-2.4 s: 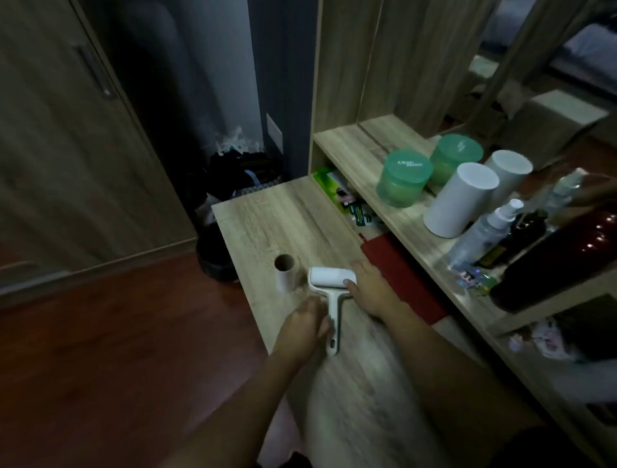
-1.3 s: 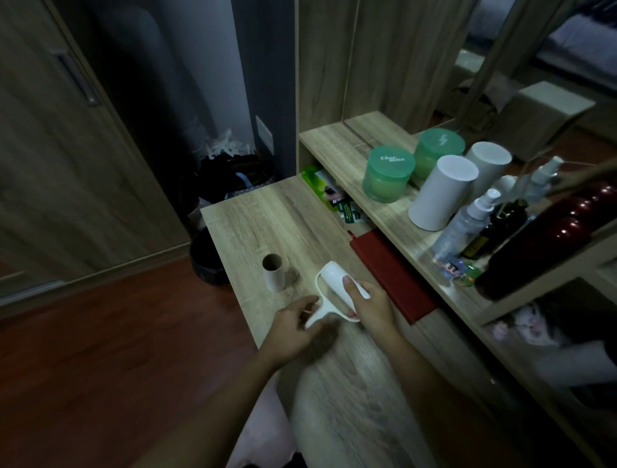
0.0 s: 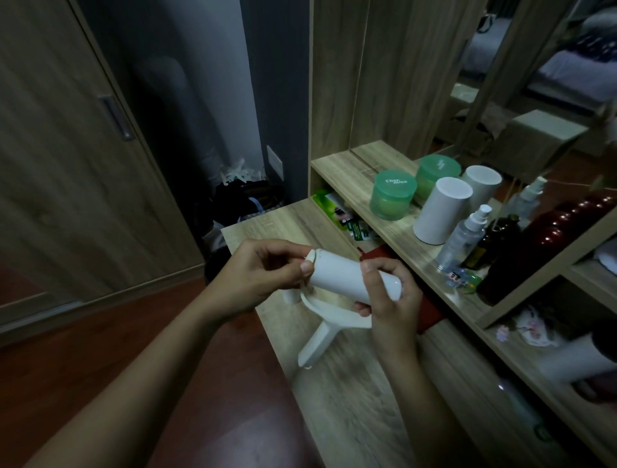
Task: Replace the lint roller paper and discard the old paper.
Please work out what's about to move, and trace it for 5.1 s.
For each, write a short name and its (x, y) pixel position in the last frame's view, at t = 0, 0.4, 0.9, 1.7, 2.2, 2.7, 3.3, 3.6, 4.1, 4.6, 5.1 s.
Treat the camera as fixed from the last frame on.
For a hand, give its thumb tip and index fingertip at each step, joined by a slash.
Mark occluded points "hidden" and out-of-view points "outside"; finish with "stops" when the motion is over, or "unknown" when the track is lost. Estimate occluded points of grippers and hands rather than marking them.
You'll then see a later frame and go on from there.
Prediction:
white lint roller handle: (329, 326) (317, 318) (313, 313) (312, 313) (315, 310) (320, 308) (353, 312) (357, 312) (352, 309) (352, 306) (365, 313)
white lint paper roll: (353, 276) (349, 269) (349, 265) (351, 267) (353, 255) (338, 254) (338, 259) (334, 260) (331, 258) (332, 256) (335, 262)
left hand: (309, 265)/(321, 253) (304, 247)/(313, 247) (309, 238)/(326, 226) (329, 248)/(340, 226) (327, 234)/(336, 219) (320, 236)/(311, 230) (307, 249)/(316, 238) (316, 256)/(320, 254) (307, 248)/(316, 251) (309, 249)/(315, 251) (314, 254)/(318, 256)
right hand: (363, 269)/(364, 265) (348, 265)/(354, 260) (357, 258)/(356, 257) (357, 249)/(351, 260) (362, 246)/(360, 248) (356, 263)/(359, 243) (373, 256)/(366, 231) (366, 254)/(359, 230) (370, 248)/(365, 230) (373, 246)/(364, 232) (381, 249)/(365, 238)

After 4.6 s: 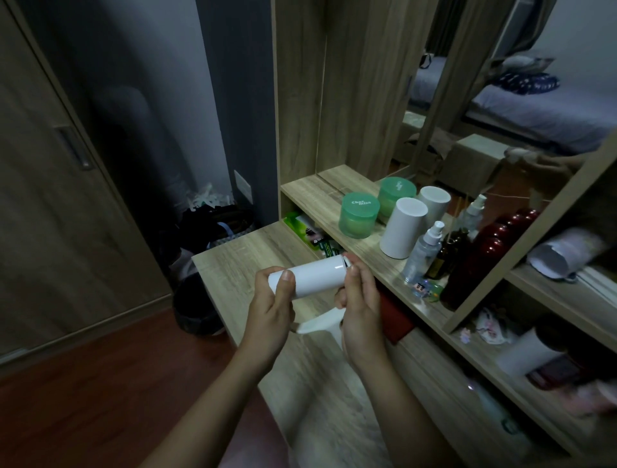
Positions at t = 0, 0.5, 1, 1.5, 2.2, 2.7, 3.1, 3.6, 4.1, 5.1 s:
white lint roller handle: (331, 323) (343, 329) (343, 334) (358, 346) (350, 360) stops
white lint paper roll: (308, 277) (312, 282) (312, 291) (300, 286) (310, 286) (309, 287) (308, 290) (322, 287) (327, 286) (340, 288)
round white end cap: hidden hidden hidden hidden hidden hidden hidden hidden (295, 288) (291, 351)
left hand: (287, 271)/(292, 274) (291, 277)/(295, 278) (290, 285)/(305, 292) (279, 285)/(289, 287) (288, 283)/(299, 287) (288, 284)/(299, 289) (289, 287)/(296, 292) (296, 290)/(292, 275) (297, 291)/(297, 277) (300, 362)/(288, 340)
right hand: (346, 265)/(336, 252) (353, 267)/(338, 258) (345, 271)/(331, 263) (374, 299)/(366, 292) (363, 330)/(362, 328) (356, 317)/(357, 322) (330, 293)/(334, 268) (340, 290)/(342, 277) (345, 288)/(350, 273) (355, 291)/(368, 276)

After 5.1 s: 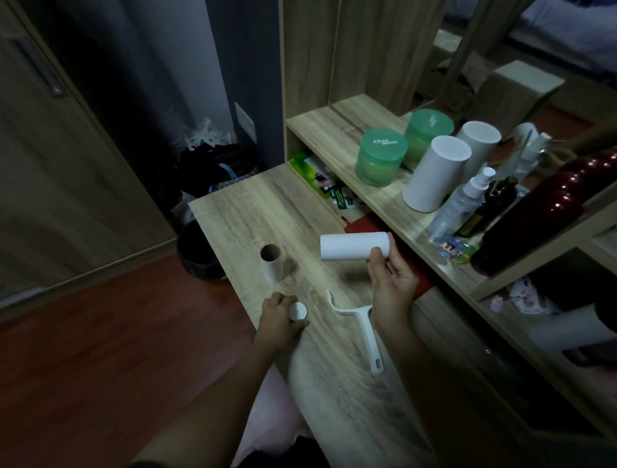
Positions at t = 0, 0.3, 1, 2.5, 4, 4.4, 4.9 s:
white lint paper roll: (355, 246) (354, 248) (331, 279) (361, 268) (367, 261) (359, 260) (315, 244)
round white end cap: hidden hidden (342, 251) (334, 251) (324, 345) stops
left hand: (307, 319)/(294, 296) (300, 299)/(295, 283) (330, 252)/(334, 243) (334, 257)/(339, 239) (325, 351)/(320, 321) (314, 293)/(313, 278) (294, 222)/(299, 217)
right hand: (373, 252)/(389, 234) (371, 249)/(384, 227) (330, 267)/(341, 246) (345, 288)/(350, 242) (348, 277)/(362, 239) (340, 275)/(354, 234) (292, 262)/(304, 213)

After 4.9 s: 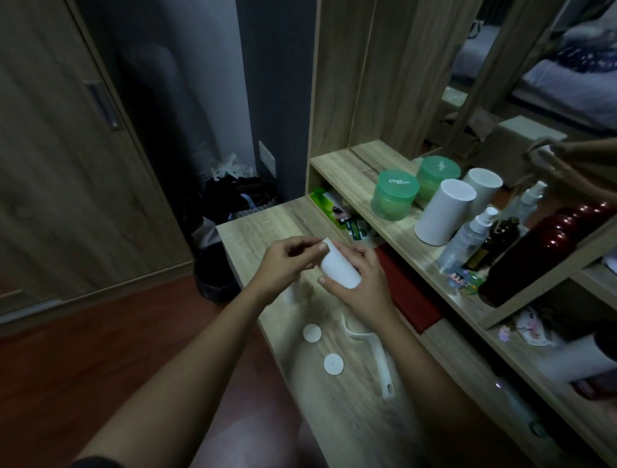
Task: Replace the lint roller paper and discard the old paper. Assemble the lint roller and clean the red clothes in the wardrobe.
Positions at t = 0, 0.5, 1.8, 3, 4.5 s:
white lint paper roll: (338, 265) (195, 222) (207, 276) hidden (240, 289)
left hand: (322, 245)/(325, 242) (174, 199)/(182, 207) (206, 272)/(199, 267) (171, 240)/(177, 240) (327, 378)/(328, 367)
right hand: (318, 280)/(331, 237) (172, 231)/(188, 207) (208, 289)/(225, 287) (207, 246)/(222, 227) (297, 292)/(286, 272)

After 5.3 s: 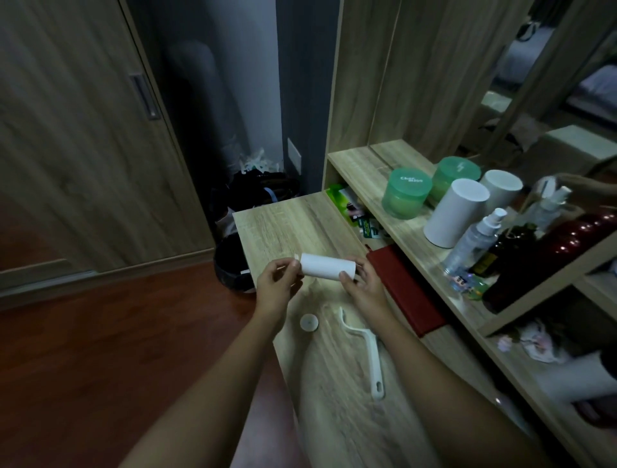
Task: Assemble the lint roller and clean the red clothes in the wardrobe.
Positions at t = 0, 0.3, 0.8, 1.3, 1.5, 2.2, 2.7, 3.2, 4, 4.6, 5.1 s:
white lint paper roll: (328, 267) (324, 267) (316, 264) (294, 258) (293, 254) (291, 259) (297, 261) (298, 268) (305, 265) (303, 261) (309, 256)
round white end cap: (308, 322) (308, 322) (308, 322) (308, 322) (305, 324) (315, 264) (320, 258) (324, 264) (329, 275) (322, 273) (324, 277)
round white end cap: (298, 262) (295, 261) (290, 255) (270, 250) (269, 244) (266, 252) hidden hidden hidden hidden hidden
left hand: (296, 263)/(297, 262) (293, 261)/(297, 259) (290, 253)/(292, 258) (275, 247)/(273, 248) (275, 243)/(273, 245) (271, 250)/(271, 250) (278, 257)/(273, 265) (280, 259)/(276, 267) (294, 255)/(290, 248) (319, 264)/(294, 245) (327, 272)/(300, 233)
right hand: (340, 276)/(345, 261) (338, 278)/(342, 262) (322, 278)/(331, 264) (302, 322)/(310, 290) (303, 333)/(302, 313) (307, 275)/(317, 256) (319, 258)/(320, 245) (317, 271)/(320, 260) (328, 265)/(320, 259) (325, 263)/(324, 259) (330, 273)/(328, 266)

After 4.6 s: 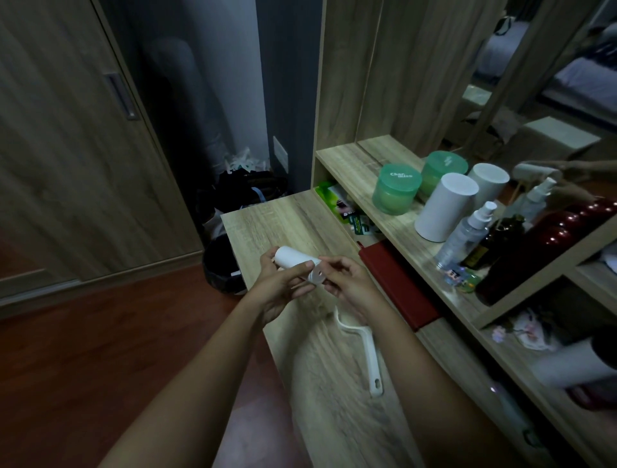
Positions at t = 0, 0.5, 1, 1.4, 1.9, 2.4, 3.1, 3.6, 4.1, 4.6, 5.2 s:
white lint roller handle: (367, 336) (367, 336) (368, 333) (366, 320) (368, 282) (367, 282) (363, 279) (350, 280) (353, 291) (355, 296) (348, 298)
white lint paper roll: (297, 262) (302, 257) (311, 262) (312, 262) (314, 262) (313, 263) (310, 263) (304, 263) (301, 261) (303, 258) (304, 255)
left hand: (313, 265)/(287, 246) (321, 273)/(292, 233) (323, 271)/(300, 234) (323, 273)/(301, 235) (319, 274)/(310, 231) (318, 274)/(310, 229) (311, 268)/(309, 230) (324, 254)/(312, 231) (319, 266)/(306, 228) (321, 265)/(307, 225) (323, 259)/(314, 222)
right hand: (319, 264)/(318, 259) (325, 273)/(322, 266) (374, 319)/(399, 339) (367, 307)/(364, 323) (351, 264)/(358, 283) (345, 259)/(359, 283) (341, 255)/(350, 274) (333, 258)/(340, 276) (336, 243)/(335, 264) (348, 239)/(341, 247) (344, 227)/(337, 236)

